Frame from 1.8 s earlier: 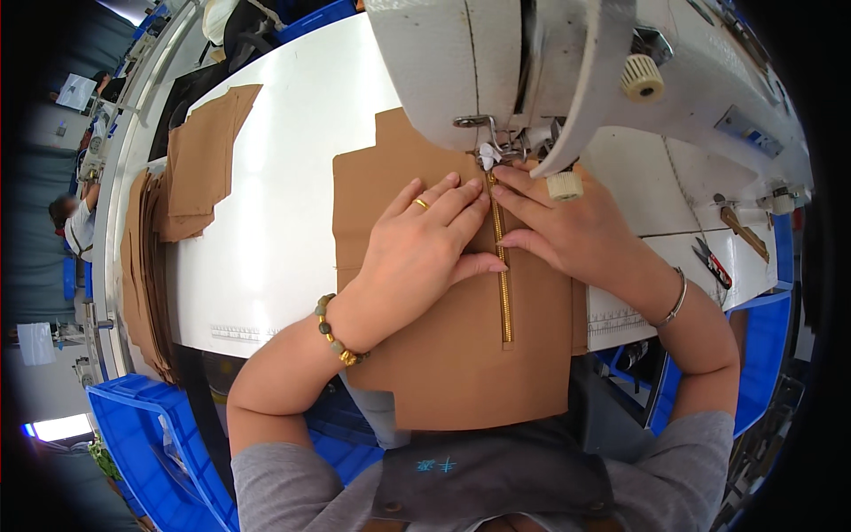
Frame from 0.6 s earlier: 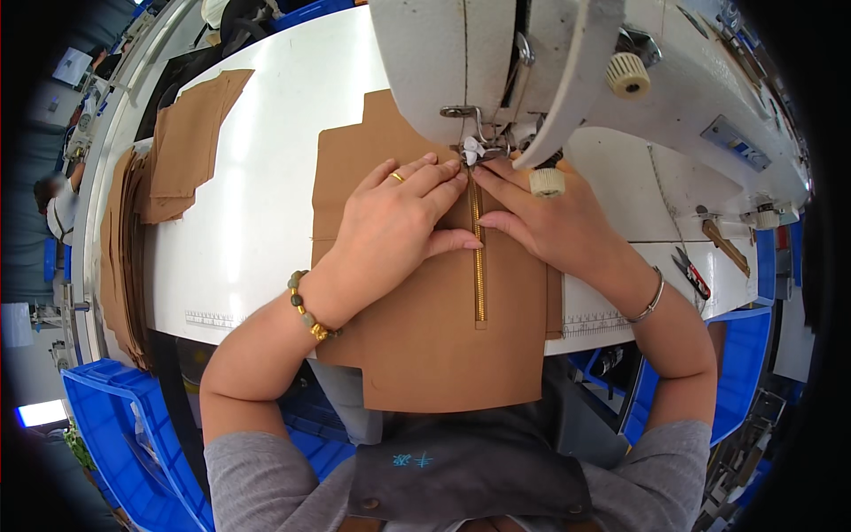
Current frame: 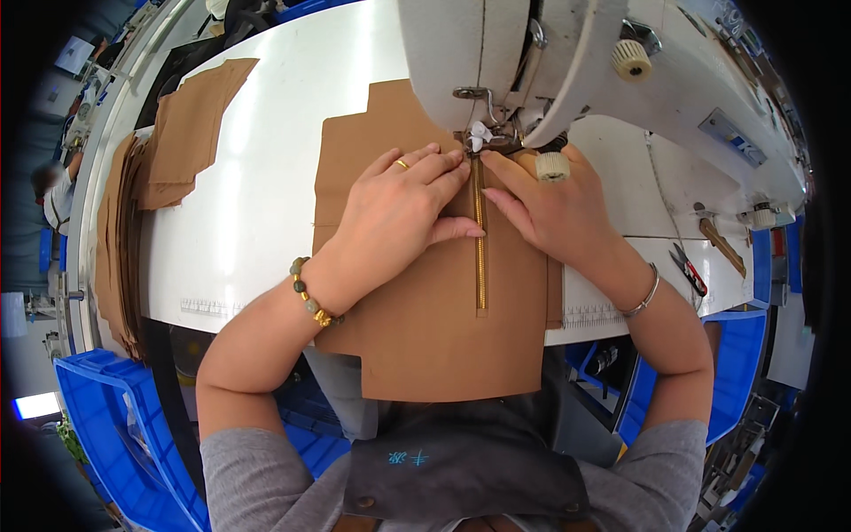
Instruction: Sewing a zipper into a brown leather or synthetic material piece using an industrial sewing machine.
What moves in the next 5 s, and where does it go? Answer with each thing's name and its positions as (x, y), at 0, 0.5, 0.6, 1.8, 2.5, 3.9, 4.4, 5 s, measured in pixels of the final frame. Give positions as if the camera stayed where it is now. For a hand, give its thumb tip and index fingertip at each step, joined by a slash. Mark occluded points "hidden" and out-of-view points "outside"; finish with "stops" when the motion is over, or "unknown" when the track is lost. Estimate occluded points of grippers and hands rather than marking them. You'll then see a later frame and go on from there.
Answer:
brown leather panel with gold zipper: (441, 246) (440, 240) (439, 232) (440, 235) (440, 237) (441, 213) (438, 186) (436, 176)
left hand: (472, 230)/(461, 162) (446, 346)/(470, 292) (440, 317)/(450, 289) (460, 374)/(477, 319) (454, 356)/(473, 319) (463, 255)/(461, 168) (463, 276)/(465, 217) (463, 271)/(468, 218)
right hand: (488, 194)/(490, 164) (552, 317)/(560, 308) (547, 323)/(556, 313) (502, 361)/(489, 342) (500, 337)/(506, 316) (488, 271)/(486, 192) (491, 281)/(492, 236) (492, 272)/(490, 228)

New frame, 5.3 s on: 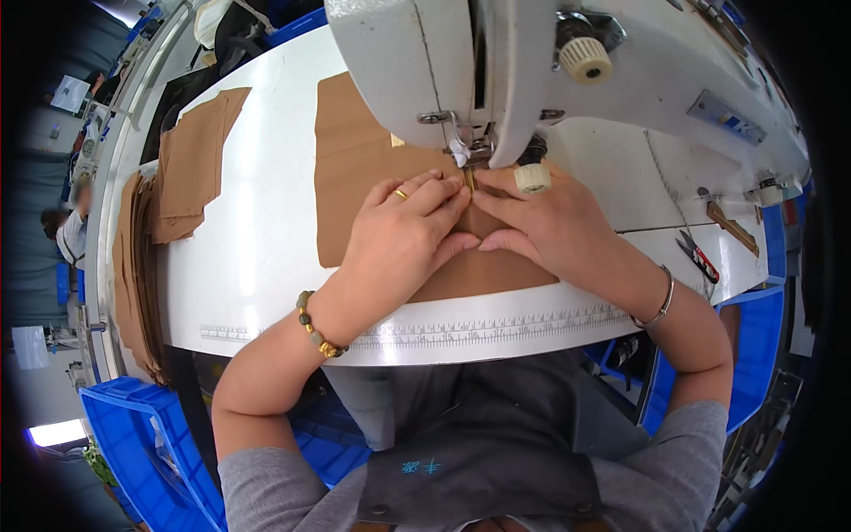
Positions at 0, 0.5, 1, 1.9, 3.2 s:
brown leather panel with gold zipper: (428, 165) (420, 161) (413, 152) (411, 154) (409, 141)
left hand: (464, 243)/(463, 193) (467, 246)/(462, 190) (468, 229)/(456, 179) (476, 244)/(462, 182) (482, 235)/(466, 176)
right hand: (491, 252)/(489, 211) (491, 248)/(489, 204) (491, 237)/(487, 189) (491, 230)/(486, 189) unknown

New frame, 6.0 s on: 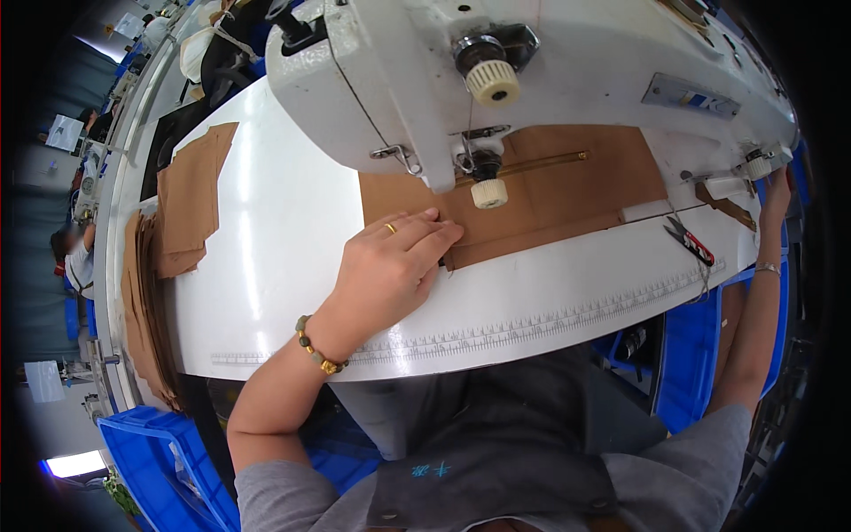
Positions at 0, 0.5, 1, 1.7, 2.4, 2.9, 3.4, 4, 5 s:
brown leather panel with gold zipper: (519, 186) (523, 184) (556, 197) (530, 211) (492, 188) (478, 183) (477, 181) (473, 189) (496, 196)
left hand: (418, 247)/(454, 231) (469, 214)/(485, 177) (498, 231)/(518, 192) (444, 261)/(467, 216) (401, 229)/(452, 195) (412, 312)/(409, 289) (426, 154)/(424, 117) (423, 168)/(422, 126) (452, 249)/(446, 199)
right hand: (791, 149)/(784, 144) (786, 150)/(779, 139) (785, 248)/(787, 206) (629, 205)/(621, 195) (490, 242)/(466, 211) (479, 230)/(463, 208) (483, 223)/(469, 205) (483, 250)/(468, 219) (511, 288)/(477, 196)

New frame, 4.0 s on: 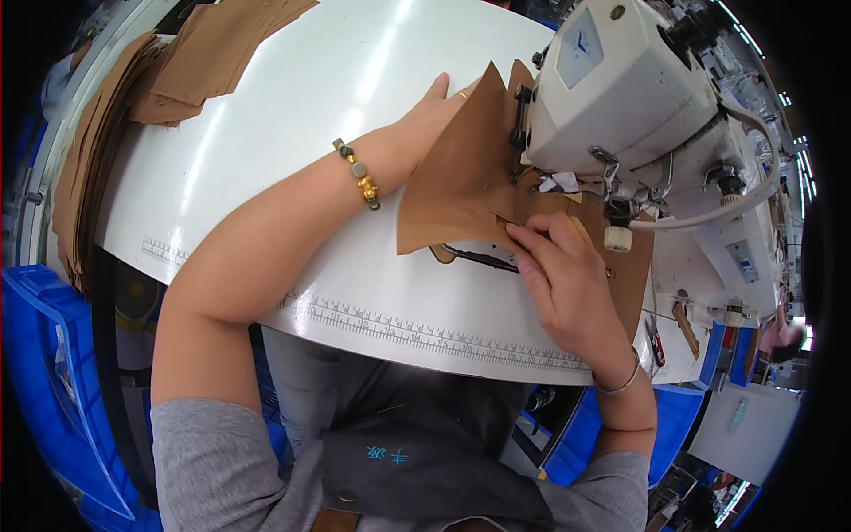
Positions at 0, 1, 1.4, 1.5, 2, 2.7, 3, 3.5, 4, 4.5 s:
brown leather panel with gold zipper: (525, 206) (546, 225) (546, 220) (545, 213) (550, 212) (549, 206) (548, 205) (551, 202) (554, 212) (566, 220)
left hand: (481, 158)/(501, 121) (483, 249)/(503, 201) (491, 241)/(511, 194) (493, 240)/(513, 193) (503, 235)/(515, 190) (508, 243)/(513, 201) (510, 242)/(513, 200) (505, 243)/(516, 200) (483, 236)/(494, 197) (482, 237)/(488, 198)
right hand: (518, 266)/(516, 231) (510, 310)/(525, 214) (521, 305)/(538, 213) (574, 313)/(597, 249) (786, 296)/(781, 290) (791, 301)/(784, 296) (786, 309)/(780, 302) (766, 322)/(765, 312) (538, 247)/(550, 233) (504, 236)/(520, 213)

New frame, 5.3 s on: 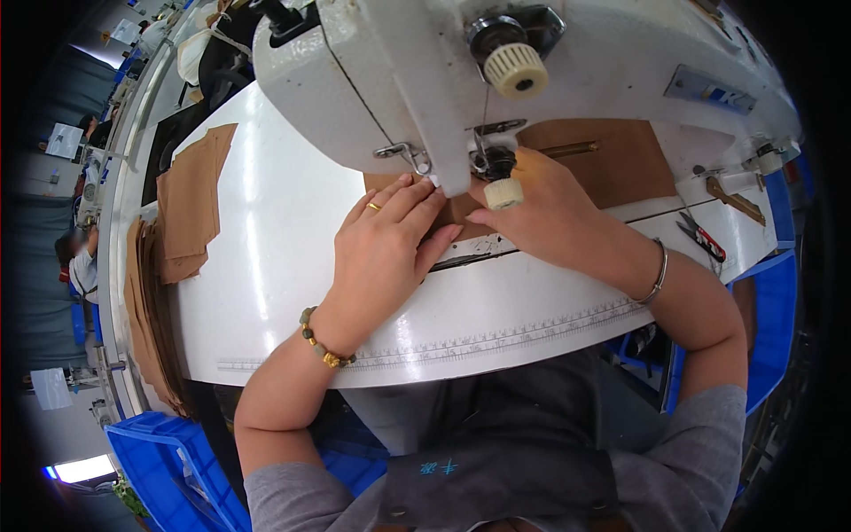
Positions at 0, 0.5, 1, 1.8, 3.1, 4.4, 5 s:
brown leather panel with gold zipper: (529, 173) (526, 174) (537, 188) (502, 281) (515, 284) (504, 263) (507, 268)
left hand: (450, 230)/(437, 196) (450, 228)/(437, 194) (435, 214)/(424, 183) (431, 252)/(435, 208) (460, 276)/(445, 202) (396, 320)/(397, 305) (462, 373)/(471, 352)
right hand: (477, 226)/(478, 194) (478, 226)/(484, 195) (477, 240)/(483, 210) (473, 268)/(476, 216) (483, 280)/(480, 204) (536, 390)/(498, 358) (550, 402)/(506, 370)

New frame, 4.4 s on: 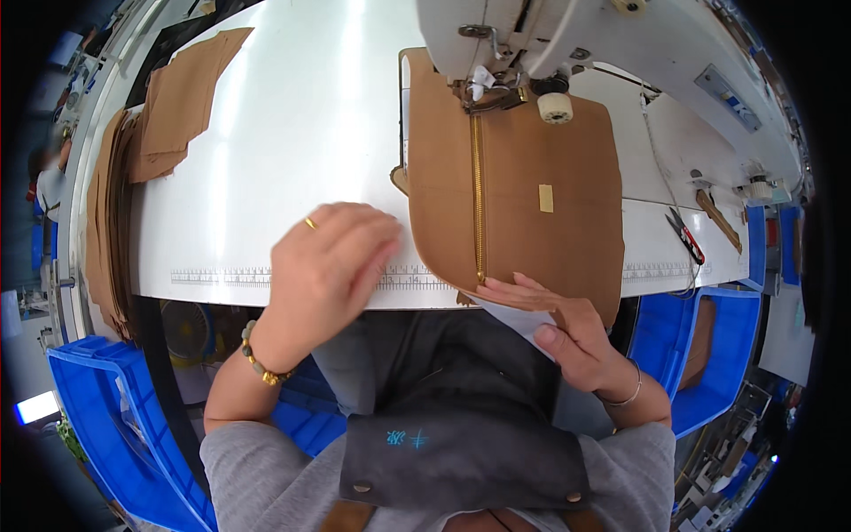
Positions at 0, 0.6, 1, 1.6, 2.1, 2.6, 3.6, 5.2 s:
brown leather panel with gold zipper: (512, 199) (514, 206) (538, 203) (544, 199) (530, 208) (508, 222) (506, 216) (510, 179)
left hand: (388, 239)/(395, 220) (445, 310)/(460, 288) (482, 307)/(468, 294) (482, 312)/(470, 300) (456, 332)/(475, 291) (437, 336)/(453, 307) (457, 296)/(461, 202) (464, 211)/(462, 124)
right hand: (527, 335)/(488, 298) (545, 346)/(495, 311) (654, 239)/(632, 214) (597, 251)/(580, 230) (618, 172)/(613, 146) (476, 330)/(468, 281) (484, 300)/(486, 210) (481, 211)/(481, 140)

